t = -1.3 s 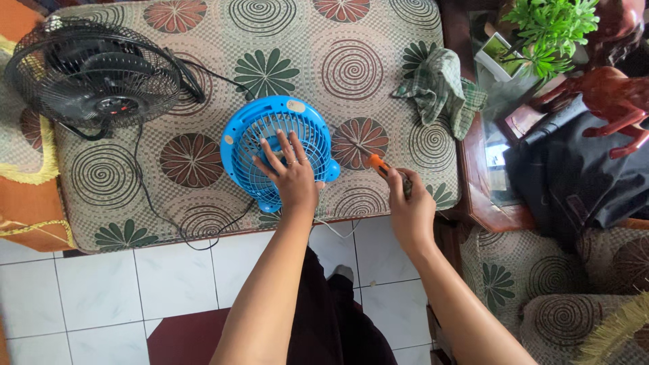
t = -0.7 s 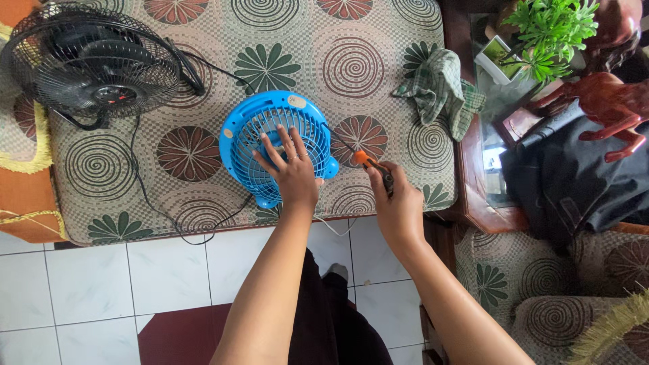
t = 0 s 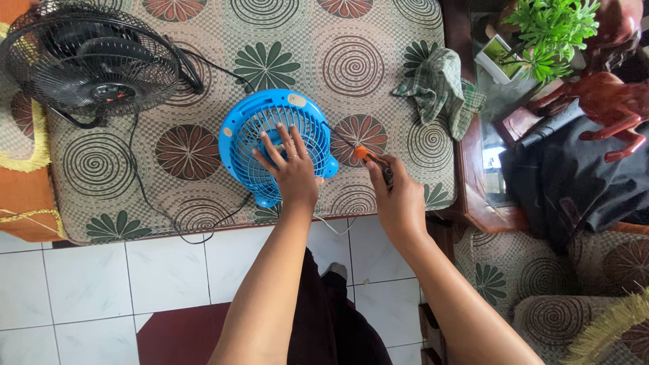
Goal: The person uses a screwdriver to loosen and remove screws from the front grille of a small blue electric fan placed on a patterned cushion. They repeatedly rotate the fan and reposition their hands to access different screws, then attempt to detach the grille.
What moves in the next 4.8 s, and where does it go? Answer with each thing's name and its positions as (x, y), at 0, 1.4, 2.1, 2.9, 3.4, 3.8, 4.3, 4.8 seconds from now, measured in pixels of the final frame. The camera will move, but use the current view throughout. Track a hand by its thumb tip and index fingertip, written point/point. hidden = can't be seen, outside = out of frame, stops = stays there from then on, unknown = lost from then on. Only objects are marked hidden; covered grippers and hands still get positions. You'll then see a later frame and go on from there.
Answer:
small blue electric fan: (275, 147) (275, 134) (274, 135) (274, 135) (275, 135) (276, 136) (273, 132) (288, 129)
orange and black screwdriver: (363, 154) (341, 91) (344, 97) (347, 97) (345, 95) (342, 95) (346, 88) (355, 88)
left hand: (323, 181)/(289, 129) (312, 177)/(285, 102) (311, 178)/(284, 103) (311, 177)/(284, 102) (312, 178)/(284, 103) (313, 178)/(286, 104) (312, 174)/(283, 102) (297, 168)/(305, 131)
right hand: (369, 167)/(381, 162) (345, 95)/(341, 81) (354, 109)/(350, 84) (357, 100)/(360, 85) (354, 101)/(345, 87) (361, 104)/(350, 80) (353, 93)/(360, 73) (359, 96)/(352, 86)

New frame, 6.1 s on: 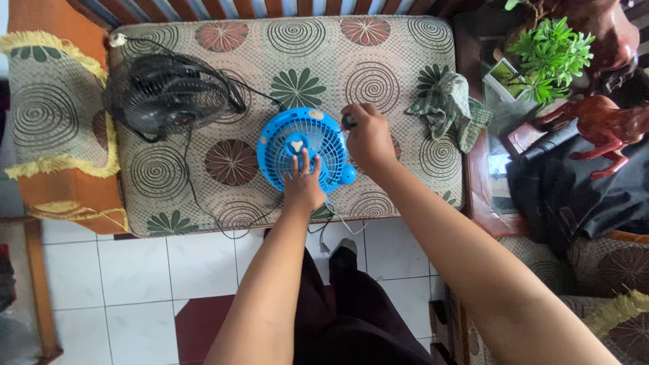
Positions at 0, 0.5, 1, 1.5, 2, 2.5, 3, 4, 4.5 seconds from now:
orange and black screwdriver: (348, 123) (358, 121) (358, 127) (370, 125) (357, 127) (356, 126) (355, 126) (377, 144) (371, 140)
left hand: (319, 190)/(317, 155) (319, 190)/(318, 153) (320, 193)/(317, 155) (324, 185)/(321, 149) (322, 180)/(311, 128) stops
right hand: (356, 126)/(342, 113) (360, 119)/(370, 108) (360, 128)/(363, 120) (376, 124)/(383, 116) (358, 127)/(371, 122) (363, 131)/(368, 111) (360, 123)/(359, 120) (383, 149)/(390, 142) (375, 144)/(383, 139)

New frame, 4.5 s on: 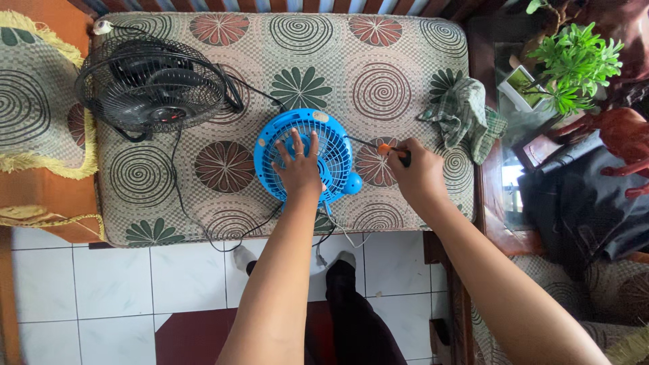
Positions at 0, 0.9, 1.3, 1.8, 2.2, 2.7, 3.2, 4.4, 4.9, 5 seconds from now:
orange and black screwdriver: (385, 149) (360, 133) (371, 139) (369, 138) (364, 132) (361, 127) (357, 123) (360, 129) (367, 136) (369, 136)
right hand: (391, 154)/(399, 149) (365, 137)/(362, 132) (369, 137)/(386, 138) (369, 135)/(383, 135) (364, 136)/(368, 121) (370, 130)/(366, 120) (360, 129)/(365, 108) (370, 130)/(362, 115) (379, 141)/(378, 137) (383, 139)/(375, 138)

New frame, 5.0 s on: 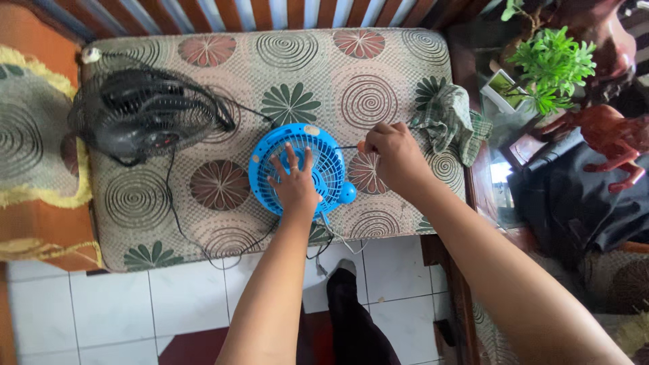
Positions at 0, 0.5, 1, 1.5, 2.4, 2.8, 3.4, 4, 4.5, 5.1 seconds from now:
small blue electric fan: (298, 172) (298, 179) (292, 165) (273, 120) (275, 124) (279, 124) stops
orange and black screwdriver: (362, 147) (373, 155) (390, 149) (370, 144) (366, 140) (371, 134) (373, 145) (377, 145) (378, 138) (371, 151)
left hand: (320, 199)/(309, 147) (316, 122)/(285, 107) (301, 123)/(279, 119) (309, 95)/(264, 58) (306, 103)/(267, 63) (313, 104)/(275, 64) (318, 110)/(281, 72) (318, 111)/(280, 72) (317, 112)/(280, 72) (312, 108)/(277, 67)
right hand: (376, 150)/(368, 149) (372, 165)/(376, 147) (409, 142)/(403, 156) (377, 151)/(371, 146) (373, 155)/(373, 138) (377, 154)/(378, 135) (378, 162)/(380, 145) (395, 149)/(383, 146) (384, 155)/(386, 134) (386, 156)/(373, 158)

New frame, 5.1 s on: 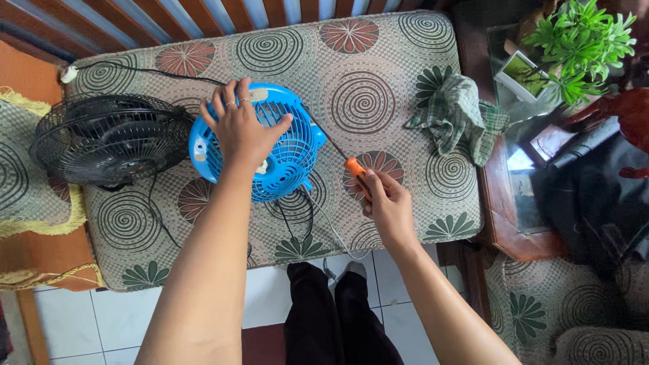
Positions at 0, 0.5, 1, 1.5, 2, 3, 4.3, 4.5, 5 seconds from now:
orange and black screwdriver: (354, 166) (349, 162) (351, 158) (360, 151) (348, 165) (355, 162) (352, 169) (347, 168) (352, 165)
right hand: (370, 173)/(358, 173) (366, 167)/(354, 168) (363, 165)/(360, 162) (376, 156)/(370, 157) (358, 166)/(348, 177) (366, 169)/(366, 160) (351, 183)/(363, 170) (355, 177)/(360, 171) (365, 175)/(357, 171)

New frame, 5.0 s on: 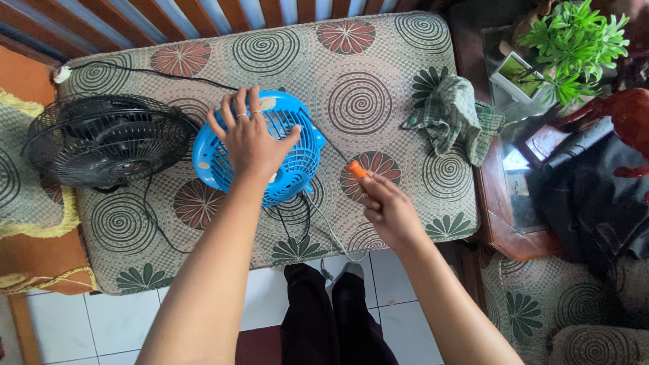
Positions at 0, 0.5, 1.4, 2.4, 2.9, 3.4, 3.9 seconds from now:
orange and black screwdriver: (356, 169) (357, 164) (356, 160) (356, 166) (366, 159) (360, 160) (355, 165)
right hand: (369, 179)/(360, 175) (376, 174)/(368, 180) (371, 179)/(381, 155) (371, 173)/(378, 165) (372, 176)/(395, 158) (371, 182)/(377, 160) (364, 175)/(369, 171)

